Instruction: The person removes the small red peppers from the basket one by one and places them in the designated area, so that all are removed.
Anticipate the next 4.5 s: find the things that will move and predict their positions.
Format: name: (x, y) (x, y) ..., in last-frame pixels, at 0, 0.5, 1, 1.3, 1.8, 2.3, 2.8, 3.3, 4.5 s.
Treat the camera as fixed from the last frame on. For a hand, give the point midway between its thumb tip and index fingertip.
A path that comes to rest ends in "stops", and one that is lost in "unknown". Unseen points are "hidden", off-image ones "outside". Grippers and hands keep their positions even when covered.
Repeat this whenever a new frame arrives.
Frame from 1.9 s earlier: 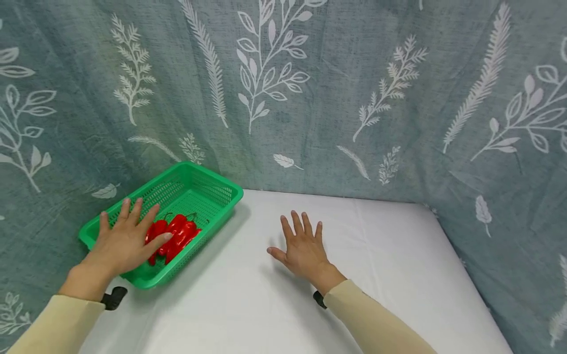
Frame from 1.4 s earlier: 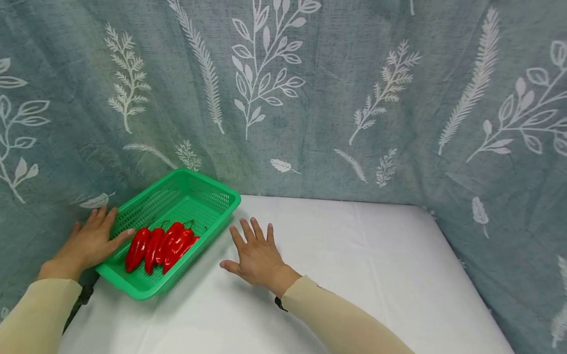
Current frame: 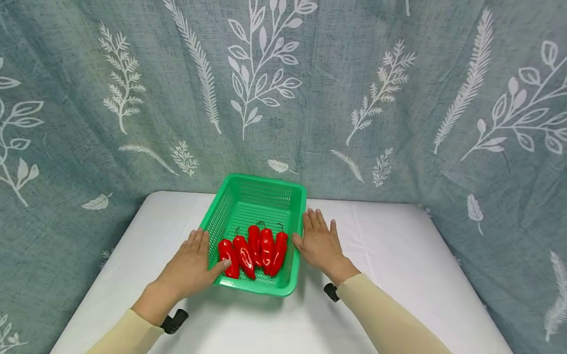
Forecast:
green plastic basket: (253, 233) (268, 234) (281, 239) (282, 238) (284, 236) (277, 235) stops
small red pepper: (229, 259) (247, 260) (260, 269) (262, 267) (264, 265) (257, 265) stops
small red pepper: (245, 257) (263, 258) (275, 265) (277, 263) (280, 259) (272, 255) (271, 262) stops
small red pepper: (254, 245) (271, 244) (283, 249) (284, 248) (286, 247) (279, 245) stops
left hand: (226, 245) (237, 228) (248, 229) unknown
right hand: (306, 220) (318, 222) (330, 225) unknown

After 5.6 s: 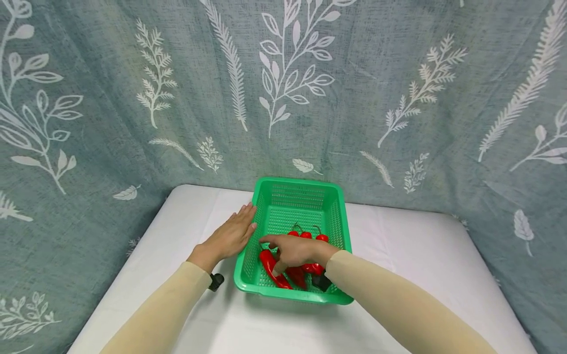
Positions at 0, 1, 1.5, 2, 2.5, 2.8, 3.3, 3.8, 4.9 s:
small red pepper: (274, 269) (277, 272) (282, 265) (292, 251) (309, 233) (323, 230) (352, 224) (377, 221) (364, 235)
right hand: (271, 253) (274, 264) (278, 253) (290, 241) (308, 224) (322, 218) (351, 210) (375, 206) (363, 221)

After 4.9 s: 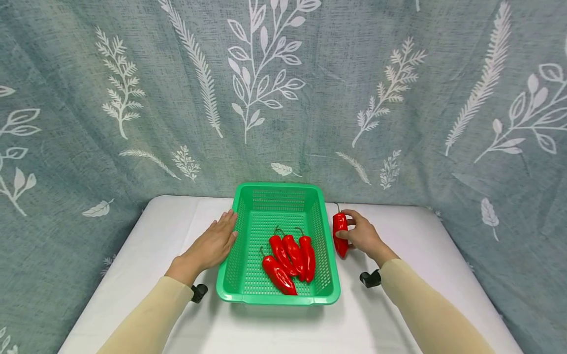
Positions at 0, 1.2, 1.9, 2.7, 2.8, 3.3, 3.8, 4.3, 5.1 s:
small red pepper: (340, 235) (338, 243) (334, 249) stops
small red pepper: (279, 275) (279, 275) (279, 275) (279, 275) (279, 275) (279, 275) (279, 275) (279, 275) (268, 286)
right hand: (343, 220) (343, 224) (345, 222) (345, 211) (343, 208) (306, 212) (277, 237) (273, 251) (266, 273)

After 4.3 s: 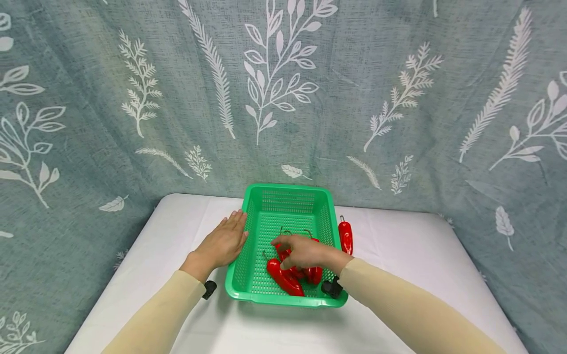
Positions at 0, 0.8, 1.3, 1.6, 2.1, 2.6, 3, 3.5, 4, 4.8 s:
small red pepper: (284, 278) (280, 284) (279, 275) (282, 260) (294, 241) (310, 233) (326, 228) (353, 227) (362, 232) (362, 240)
right hand: (282, 253) (274, 274) (275, 264) (280, 248) (294, 231) (312, 220) (329, 212) (355, 211) (363, 217) (365, 225)

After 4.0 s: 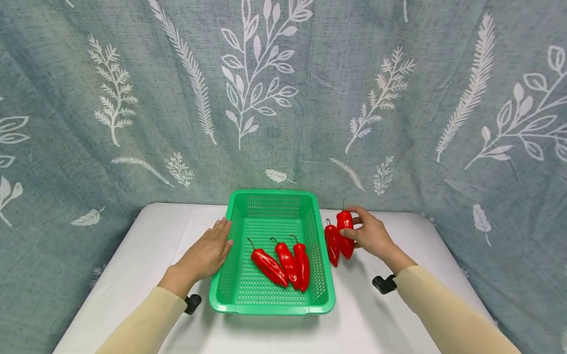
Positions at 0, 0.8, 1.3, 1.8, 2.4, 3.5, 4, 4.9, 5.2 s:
small red pepper: (346, 234) (347, 241) (347, 243) (345, 245) stops
right hand: (347, 218) (350, 226) (350, 229) (350, 231) (351, 232) (350, 229) (341, 215) (270, 237) (266, 246)

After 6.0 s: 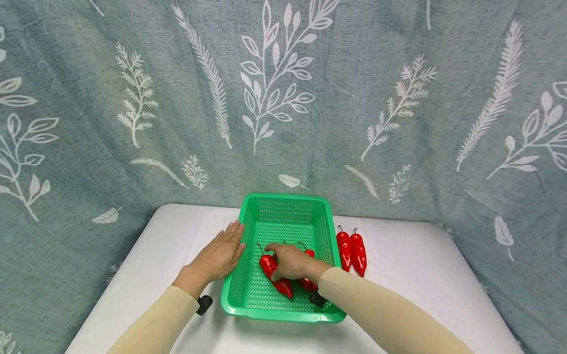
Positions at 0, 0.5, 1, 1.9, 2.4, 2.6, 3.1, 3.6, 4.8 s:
small red pepper: (276, 275) (277, 266) (290, 252) (323, 235) (350, 229) (360, 230) (374, 237) (378, 244) (374, 255)
right hand: (275, 261) (278, 252) (291, 238) (326, 221) (354, 216) (363, 217) (377, 223) (381, 231) (378, 242)

